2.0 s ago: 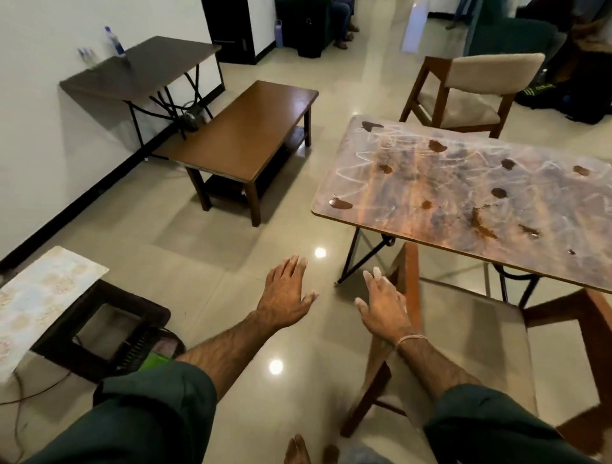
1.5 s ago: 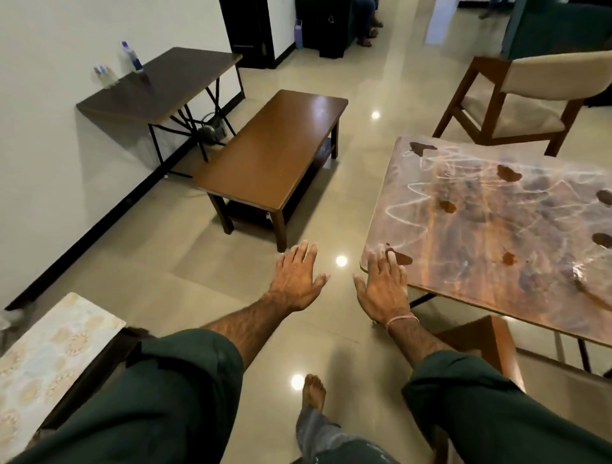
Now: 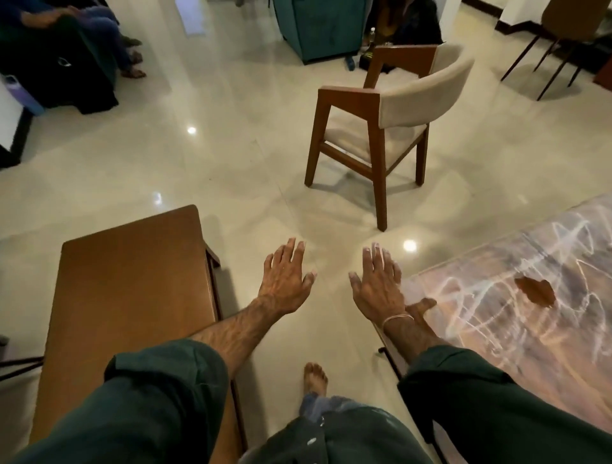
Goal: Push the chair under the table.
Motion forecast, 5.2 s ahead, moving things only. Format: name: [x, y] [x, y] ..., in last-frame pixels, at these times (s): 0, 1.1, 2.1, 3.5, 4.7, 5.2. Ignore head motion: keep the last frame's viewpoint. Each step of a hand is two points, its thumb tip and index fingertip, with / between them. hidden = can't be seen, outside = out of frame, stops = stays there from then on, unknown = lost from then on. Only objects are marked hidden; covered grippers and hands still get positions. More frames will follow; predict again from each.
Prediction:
wooden armchair with beige cushion: [382, 124] [382, 124] [395, 115] [402, 116] [415, 125] [422, 135]
left hand: [313, 271]/[301, 241] [319, 94]/[321, 83] [369, 85]/[356, 97] [388, 97]/[376, 106] unknown
right hand: [354, 272]/[368, 248] [349, 93]/[364, 89] [413, 77]/[439, 80] [434, 84]/[465, 79] [493, 82]/[519, 69] [509, 89]/[533, 73]

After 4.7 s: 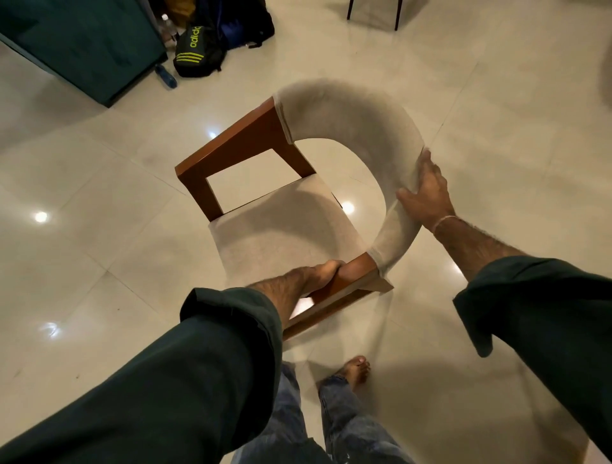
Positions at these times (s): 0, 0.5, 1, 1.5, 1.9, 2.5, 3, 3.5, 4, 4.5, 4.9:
wooden armchair with beige cushion: [301, 206] [323, 207] [314, 209] [310, 211] [315, 209] [343, 210] [366, 210] [353, 212] [345, 202] [342, 199] [355, 205]
right hand: [401, 187]/[430, 147] [428, 182]/[452, 139] [428, 211]/[457, 189] [365, 312]/[336, 304] [377, 308]/[353, 301] unknown

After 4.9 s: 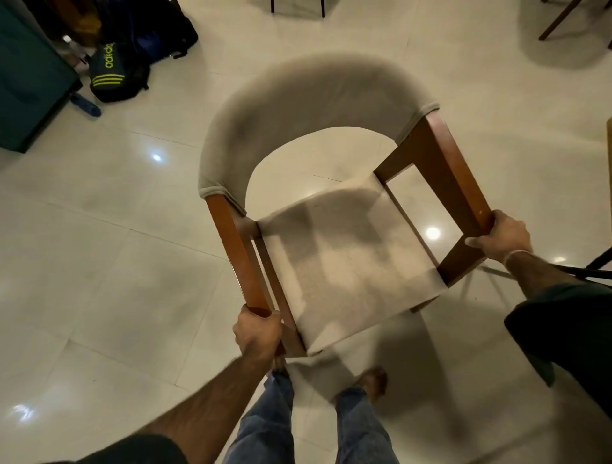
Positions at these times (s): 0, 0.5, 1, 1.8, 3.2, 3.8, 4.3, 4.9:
wooden armchair with beige cushion: [339, 215] [333, 208] [324, 210] [306, 246] [405, 363] [379, 345] [380, 325] [352, 318]
left hand: [278, 312]/[260, 310] [259, 114]/[224, 79] [257, 119]/[240, 95] [219, 180]/[192, 165] [282, 348]/[246, 351] [291, 310]/[271, 257] [325, 242]/[326, 237] [317, 251]/[320, 239]
right hand: [464, 240]/[486, 223] [256, 306]/[289, 275] [249, 319]/[266, 274] [291, 385]/[291, 335] outside outside/[372, 425] unknown

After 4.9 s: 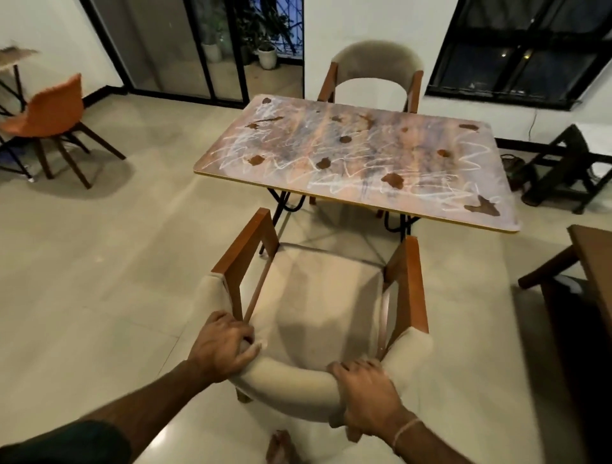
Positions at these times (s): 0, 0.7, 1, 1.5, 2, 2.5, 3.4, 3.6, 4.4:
wooden armchair with beige cushion: [316, 320] [293, 307] [298, 300] [299, 283] [306, 273] [302, 267] [303, 272] [303, 273] [305, 278]
left hand: [266, 340]/[252, 345] [248, 383]/[261, 358] [257, 374]/[267, 349] [262, 348]/[271, 326] [263, 335]/[272, 315] [255, 321]/[264, 301] [233, 265]/[214, 249] [233, 264]/[215, 249] [231, 268]/[215, 254]
right hand: [331, 426]/[326, 373] [326, 421]/[320, 388] [328, 411]/[326, 372] [335, 366]/[331, 343] [337, 347]/[331, 326] [320, 339]/[318, 316] [371, 296]/[408, 291] [373, 293]/[407, 291] [377, 298]/[410, 296]

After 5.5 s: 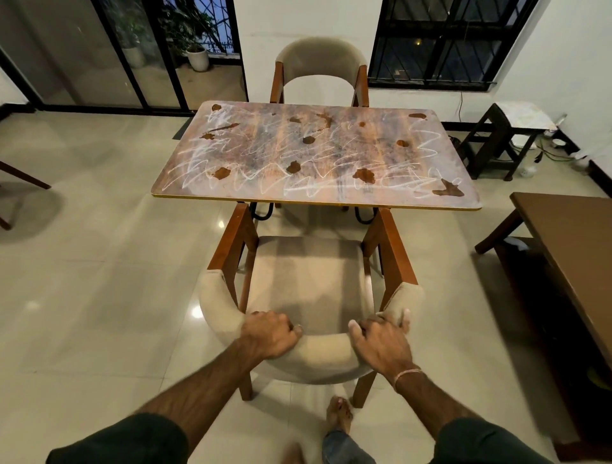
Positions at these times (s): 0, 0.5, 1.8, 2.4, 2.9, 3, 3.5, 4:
wooden armchair with beige cushion: [310, 297] [295, 305] stops
left hand: [300, 324]/[287, 335] [367, 292]/[356, 266] [516, 131]/[507, 112] [509, 102]/[501, 87] [506, 83]/[497, 71] [503, 80]/[495, 68] [478, 73]/[470, 66] [470, 81]/[463, 76]
right hand: [354, 323]/[357, 336] [395, 282]/[404, 258] [550, 136]/[563, 118] [535, 105]/[544, 91] [532, 84]/[538, 72] [527, 82]/[532, 70] [499, 75]/[504, 68] [486, 86]/[489, 84]

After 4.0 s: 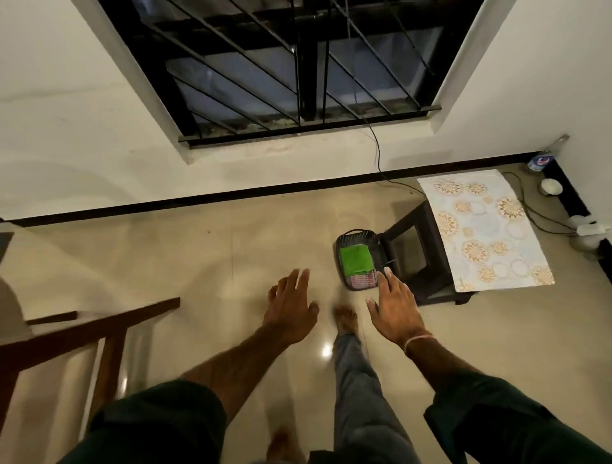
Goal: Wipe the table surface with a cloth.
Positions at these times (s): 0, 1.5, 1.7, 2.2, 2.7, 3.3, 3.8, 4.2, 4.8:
green cloth: [356, 259] [356, 259] [357, 254] [350, 247] [318, 261] [162, 439] outside outside outside
left hand: [317, 300]/[305, 267] [354, 272]/[353, 272] [357, 266]/[357, 259] [353, 257]/[355, 244] [321, 273]/[313, 242] outside/[111, 450] outside outside outside
right hand: [368, 298]/[381, 271] [369, 269]/[370, 268] [369, 266]/[370, 261] [356, 259]/[357, 248] [328, 255]/[326, 257] outside/[109, 458] outside outside outside

